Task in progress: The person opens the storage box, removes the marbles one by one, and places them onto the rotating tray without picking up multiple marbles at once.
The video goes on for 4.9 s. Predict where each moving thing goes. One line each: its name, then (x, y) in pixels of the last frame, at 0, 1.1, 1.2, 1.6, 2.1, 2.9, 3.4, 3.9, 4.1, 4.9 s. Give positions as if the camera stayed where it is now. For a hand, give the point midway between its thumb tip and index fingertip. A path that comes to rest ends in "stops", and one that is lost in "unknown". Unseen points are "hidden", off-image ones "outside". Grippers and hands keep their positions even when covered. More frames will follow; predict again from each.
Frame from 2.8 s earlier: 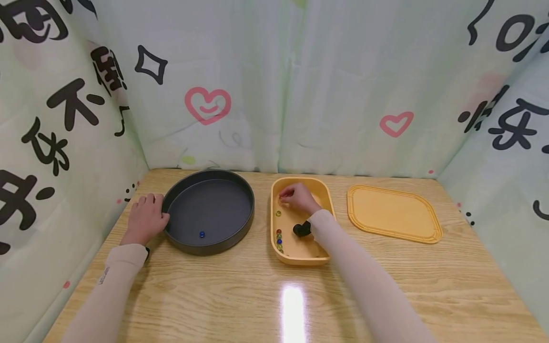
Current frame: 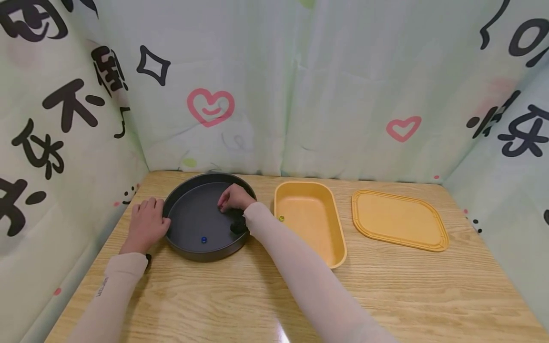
amber glass marble: (220, 209) (192, 243) stops
right hand: (229, 207) (229, 184) (233, 181) (265, 186) (287, 203) (291, 211) (289, 215) (289, 217) (289, 218) (291, 209)

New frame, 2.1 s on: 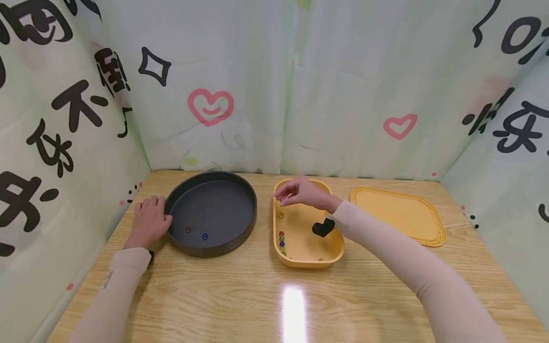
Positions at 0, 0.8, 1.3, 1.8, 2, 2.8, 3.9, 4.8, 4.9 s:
yellow-green glass marble: (280, 215) (280, 215) (281, 215) (281, 216) (281, 216) (281, 207) (265, 179) (223, 179) (220, 181)
right hand: (286, 200) (289, 209) (288, 212) (288, 215) (288, 215) (290, 207) (272, 180) (232, 180) (229, 182)

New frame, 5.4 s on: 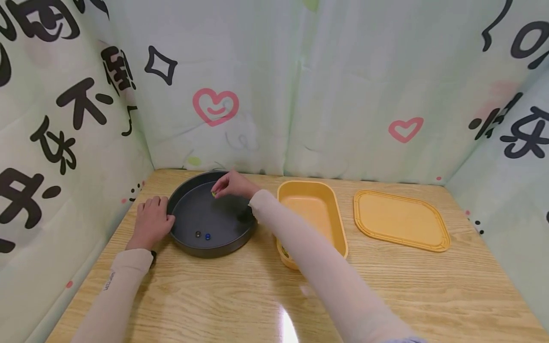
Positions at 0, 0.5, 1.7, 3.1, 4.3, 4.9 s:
yellow-green glass marble: (214, 194) (216, 205) (219, 212) (183, 237) stops
right hand: (223, 194) (226, 205) (229, 211) (278, 204) (292, 234) (292, 236)

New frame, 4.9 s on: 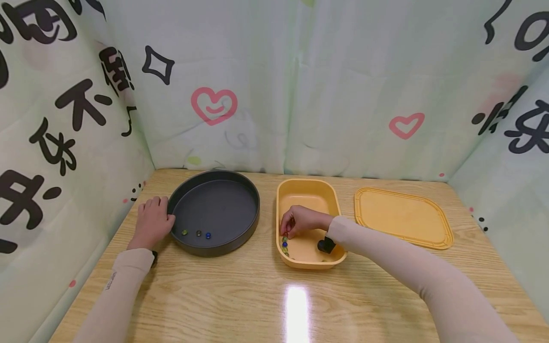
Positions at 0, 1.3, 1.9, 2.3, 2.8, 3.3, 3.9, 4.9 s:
red glass marble: (284, 233) (289, 209) (283, 180) (268, 167) (247, 159) (228, 160) (214, 180) (214, 206)
right hand: (292, 235) (296, 209) (290, 181) (275, 168) (256, 161) (238, 161) (225, 180) (223, 206)

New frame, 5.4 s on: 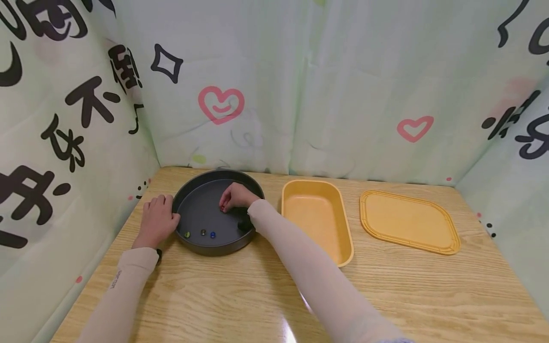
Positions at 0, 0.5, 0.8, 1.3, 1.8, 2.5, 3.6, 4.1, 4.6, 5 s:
red glass marble: (222, 209) (222, 209) (198, 240) stops
right hand: (231, 208) (231, 207) (229, 200) (225, 191) (248, 206) (290, 222) (296, 241) (297, 243) (299, 242) (302, 238)

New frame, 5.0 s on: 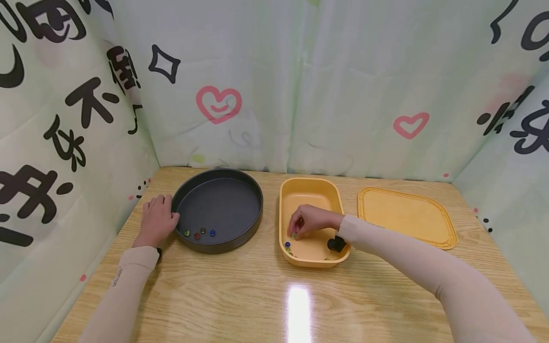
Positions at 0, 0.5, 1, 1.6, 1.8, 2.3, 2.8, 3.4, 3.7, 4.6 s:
clear greenish glass marble: (294, 235) (295, 222) (293, 197) (276, 183) (265, 177) (239, 174) (224, 181) (218, 196) (222, 202) (227, 206)
right hand: (300, 235) (301, 221) (300, 199) (282, 185) (273, 180) (248, 176) (233, 182) (227, 197) (231, 201) (236, 204)

